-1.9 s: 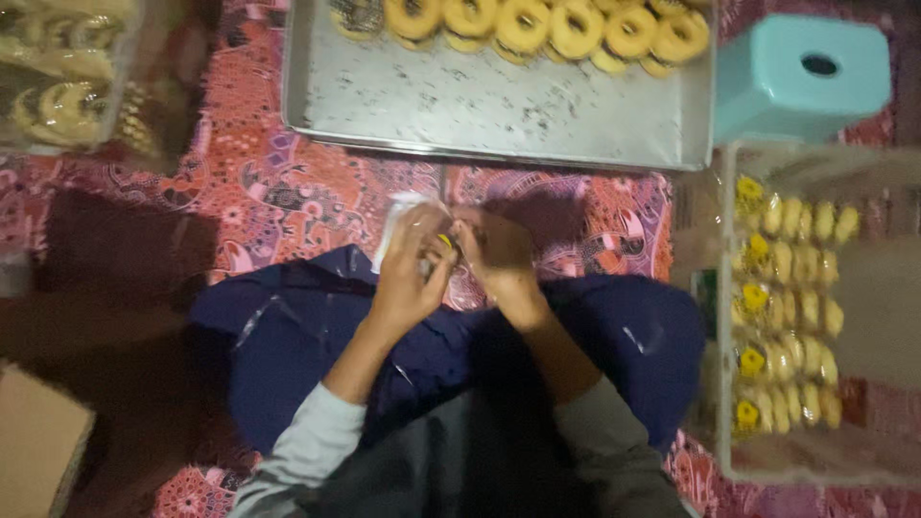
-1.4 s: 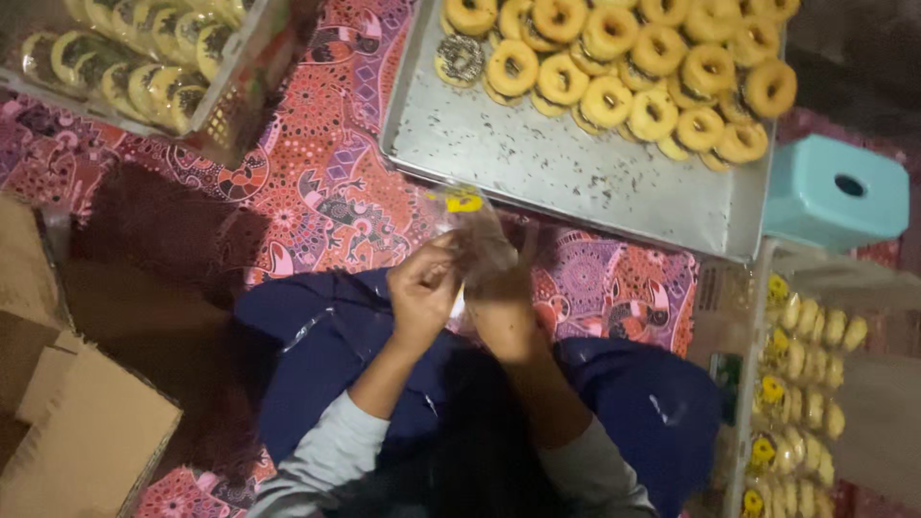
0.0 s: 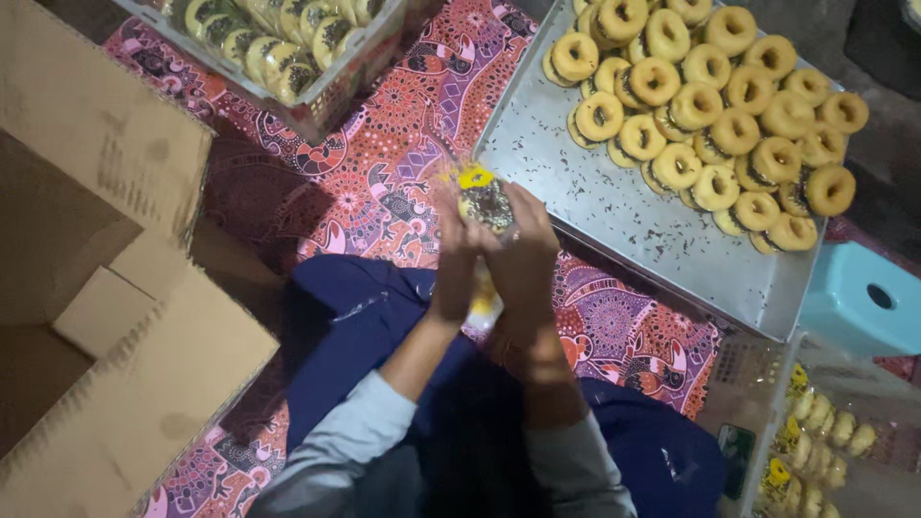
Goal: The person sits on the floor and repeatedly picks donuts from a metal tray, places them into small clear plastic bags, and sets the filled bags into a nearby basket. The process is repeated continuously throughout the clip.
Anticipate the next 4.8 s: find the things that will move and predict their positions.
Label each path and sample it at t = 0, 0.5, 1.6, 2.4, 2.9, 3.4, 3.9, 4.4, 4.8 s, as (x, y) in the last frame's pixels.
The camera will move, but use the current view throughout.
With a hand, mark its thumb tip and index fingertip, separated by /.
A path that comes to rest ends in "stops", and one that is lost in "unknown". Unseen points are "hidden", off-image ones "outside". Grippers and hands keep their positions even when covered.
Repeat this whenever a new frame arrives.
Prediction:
chocolate sprinkle donut: (486, 206) (345, 366) (362, 350) (358, 318) (525, 308) (540, 326) (553, 343) stops
chocolate sprinkle donut: (599, 115) (599, 115) (599, 115) (599, 115) (599, 115) (599, 115) (599, 115) (587, 110) (523, 210)
small clear bag with yellow logo: (479, 194) (352, 349) (367, 336) (357, 313) (525, 306) (539, 325) (553, 343) stops
small clear bag with yellow logo: hidden hidden hidden hidden hidden (513, 276) (546, 242) (449, 175) (430, 167)
left hand: (480, 221)/(457, 176) (327, 320)/(338, 314) (319, 370)/(327, 330) (310, 331)/(323, 342) (509, 273)/(508, 257) (515, 278)/(521, 263) (527, 272)/(527, 254) (416, 162)/(423, 157) (391, 156)/(413, 149)
right hand: (474, 220)/(505, 180) (368, 326)/(380, 335) (351, 373)/(346, 345) (407, 322)/(410, 329) (530, 294)/(531, 288) (512, 274)/(513, 268) (526, 268)/(543, 232) (590, 121)/(578, 98) (524, 216)/(547, 185)

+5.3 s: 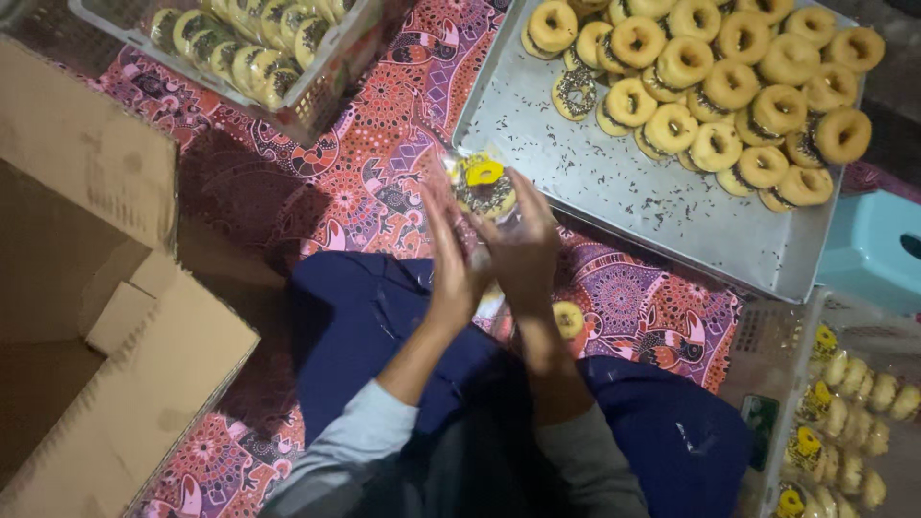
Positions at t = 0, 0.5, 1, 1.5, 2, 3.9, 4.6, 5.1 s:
chocolate sprinkle donut: (485, 191) (341, 359) (339, 346) (371, 353) (387, 327) hidden hidden hidden
small clear bag with yellow logo: (482, 183) (347, 343) (350, 330) (374, 350) (385, 326) hidden hidden hidden
small clear bag with yellow logo: hidden hidden hidden hidden hidden (493, 266) (552, 219) (454, 169)
left hand: (502, 263)/(450, 187) (321, 314)/(340, 307) (325, 333)/(331, 318) (330, 318)/(348, 317) (361, 340)/(359, 347) (495, 250)/(499, 243) (528, 250)/(533, 232) (415, 146)/(431, 148)
right hand: (477, 217)/(498, 180) (356, 343)/(350, 334) (408, 287)/(404, 277) (388, 310)/(372, 307) (415, 325)/(420, 325) (587, 277)/(585, 268) (540, 255)/(556, 217) (565, 106)/(616, 71)

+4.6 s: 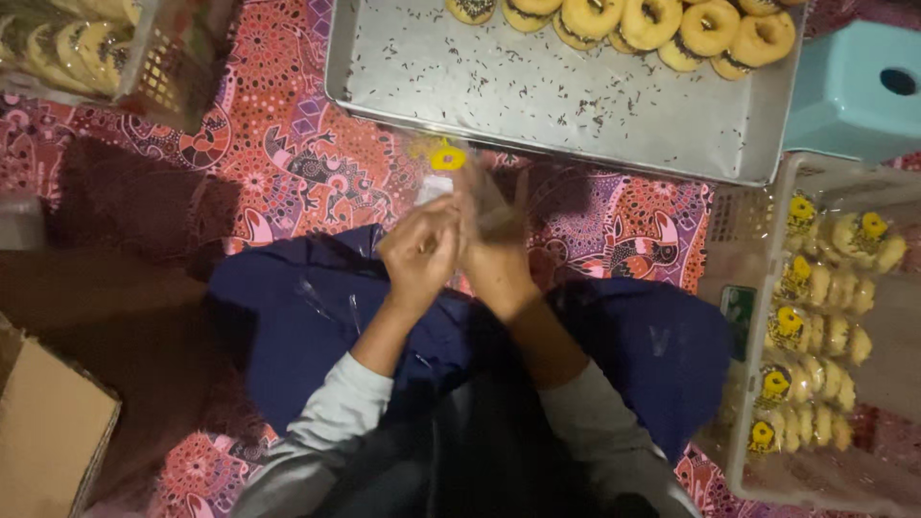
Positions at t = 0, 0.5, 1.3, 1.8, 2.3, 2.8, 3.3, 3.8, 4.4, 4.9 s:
chocolate sprinkle donut: hidden hidden (327, 166) (293, 258) (303, 242) (235, 421) (240, 427) (250, 396) (287, 362) (491, 251)
small clear bag with yellow logo: (455, 176) (320, 132) (298, 141) (271, 206) (277, 228) (231, 411) (239, 424) (248, 389) (285, 362) (488, 252)
left hand: (442, 215)/(437, 196) (282, 128)/(303, 125) (271, 141)/(286, 111) (277, 152)/(281, 111) (340, 228)/(329, 179) (252, 336)/(268, 326) (271, 344)/(278, 330) (247, 384)/(229, 359) (262, 377)/(266, 383) (440, 210)/(447, 183)
right hand: (453, 220)/(455, 173) (448, 27)/outside (381, 203)/(389, 151) (352, 250)/(350, 195) (347, 233)/(357, 181) (286, 353)/(291, 333) (265, 366)/(238, 349) (309, 377)/(295, 338) (322, 344)/(335, 341) (520, 233)/(519, 227)

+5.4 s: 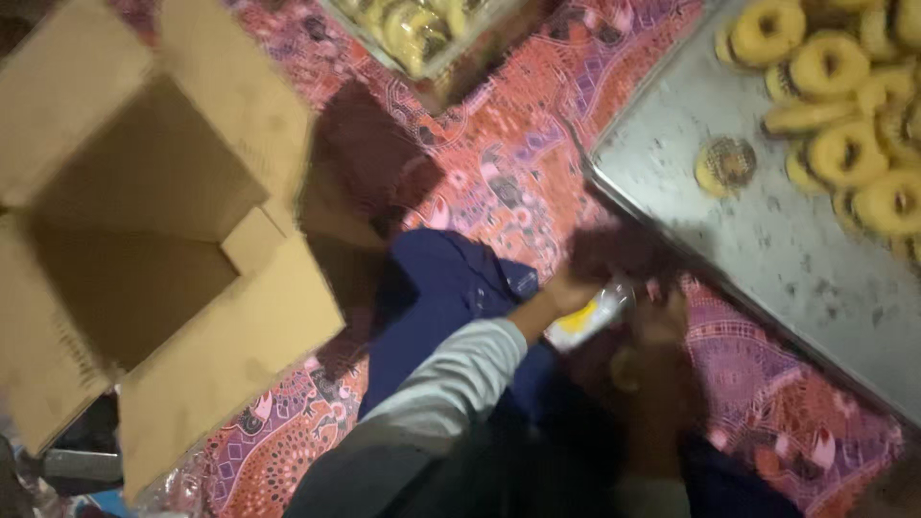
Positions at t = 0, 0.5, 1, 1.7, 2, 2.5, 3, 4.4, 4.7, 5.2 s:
chocolate sprinkle donut: (725, 165) (725, 165) (725, 165) (614, 252) (600, 228) (519, 241) (509, 314) (465, 342) (477, 343) (492, 344)
small clear bag with yellow logo: (597, 307) (618, 337) (576, 236) (588, 221) (596, 211) (517, 230) (501, 297) (474, 329) (480, 338) (499, 328)
left hand: (608, 289)/(618, 275) (625, 288)/(630, 272) (546, 194)/(537, 180) (523, 196)/(563, 178) (621, 228)/(611, 205) (555, 228)/(563, 210) (514, 337)/(502, 296) (469, 307)/(483, 298) (465, 331)/(471, 320) (466, 312)/(478, 307)
right hand: (638, 285)/(644, 283) (639, 336)/(664, 313) (638, 231)/(645, 221) (610, 276)/(636, 238) (624, 262)/(649, 229) (547, 276)/(544, 232) (529, 303)/(517, 271) (475, 313)/(470, 285) (560, 277)/(566, 247) (531, 301)/(514, 299)

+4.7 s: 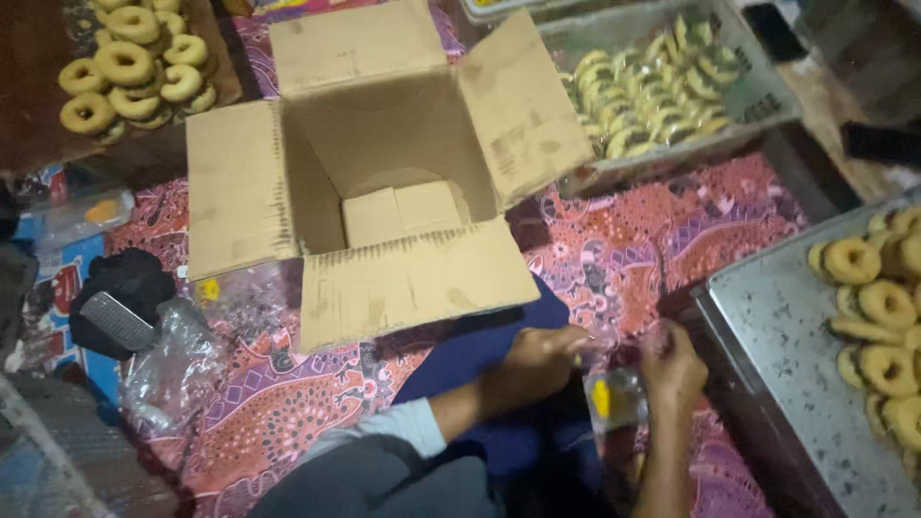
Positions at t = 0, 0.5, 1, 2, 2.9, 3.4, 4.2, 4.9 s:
chocolate sprinkle donut: (657, 467) (657, 467) (657, 467) (724, 472) hidden hidden hidden hidden
chocolate sprinkle donut: (566, 359) (551, 372) (564, 347) (722, 466) hidden hidden hidden hidden
chocolate sprinkle donut: hidden hidden hidden hidden hidden hidden (884, 362) (783, 359)
small clear bag with yellow logo: (657, 467) (657, 467) (657, 467) (724, 472) hidden hidden hidden hidden
small clear bag with yellow logo: (590, 353) (555, 362) (559, 345) (715, 464) hidden hidden hidden hidden
small clear bag with yellow logo: hidden hidden hidden hidden hidden (717, 381) (652, 300) (624, 262)
left hand: (579, 342)/(588, 335) (549, 333)/(553, 335) (533, 342)/(535, 351) (724, 476)/(726, 452) (645, 392)/(660, 372) (710, 384)/(715, 355) (659, 270)/(660, 271) (608, 245)/(645, 254)
right hand: (638, 342)/(650, 321) (586, 353)/(568, 345) (585, 371)/(599, 364) (739, 494)/(730, 481) (802, 493)/(810, 493) (718, 395)/(729, 392) (855, 350)/(888, 352) (810, 377)/(796, 338)

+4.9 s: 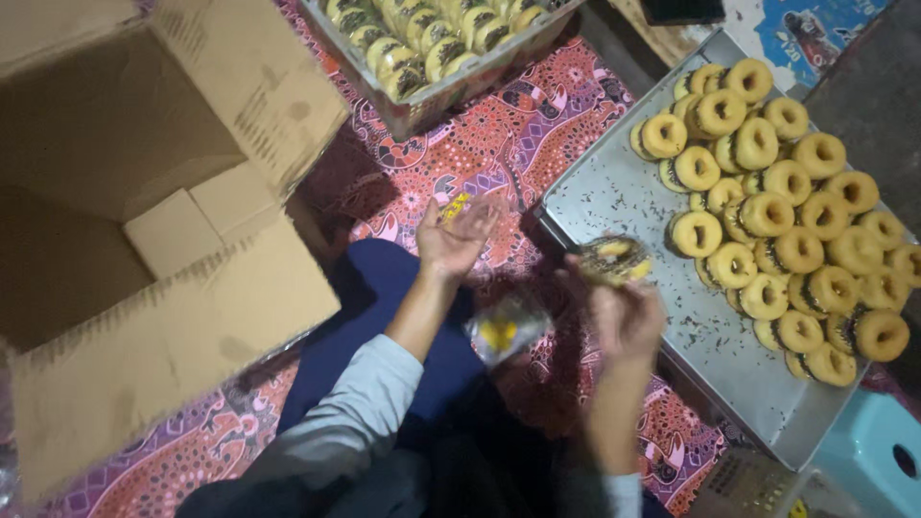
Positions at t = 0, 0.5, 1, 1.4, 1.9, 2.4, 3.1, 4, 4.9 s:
chocolate sprinkle donut: (612, 260) (537, 266) (599, 307) (583, 353) (592, 365) stops
small clear bag with yellow logo: (463, 209) (531, 251) (594, 296) (589, 341) (598, 352) stops
stack of clear bags with orange logo: outside outside (158, 490) (207, 464) (390, 385) (415, 371) (428, 368) (504, 363) (411, 400)
clear plastic outer wrapper: hidden outside (124, 511) (187, 476) (369, 404) (407, 376) (434, 373) (245, 408) (84, 499)
left hand: (431, 201)/(469, 198) (546, 262)/(559, 259) (202, 442)/(192, 438) (194, 464)/(177, 462) (355, 415)/(336, 393) (373, 368)/(366, 362) (390, 356)/(395, 350) (200, 378)/(212, 376) (390, 371)/(389, 351)
right hand: (620, 280)/(606, 242) (531, 310)/(557, 282) (580, 324)/(597, 305) (578, 345)/(590, 326) (423, 405)/(434, 375) (458, 342)/(453, 331) (459, 357)/(452, 338) (514, 351)/(506, 333) (465, 379)/(462, 369)

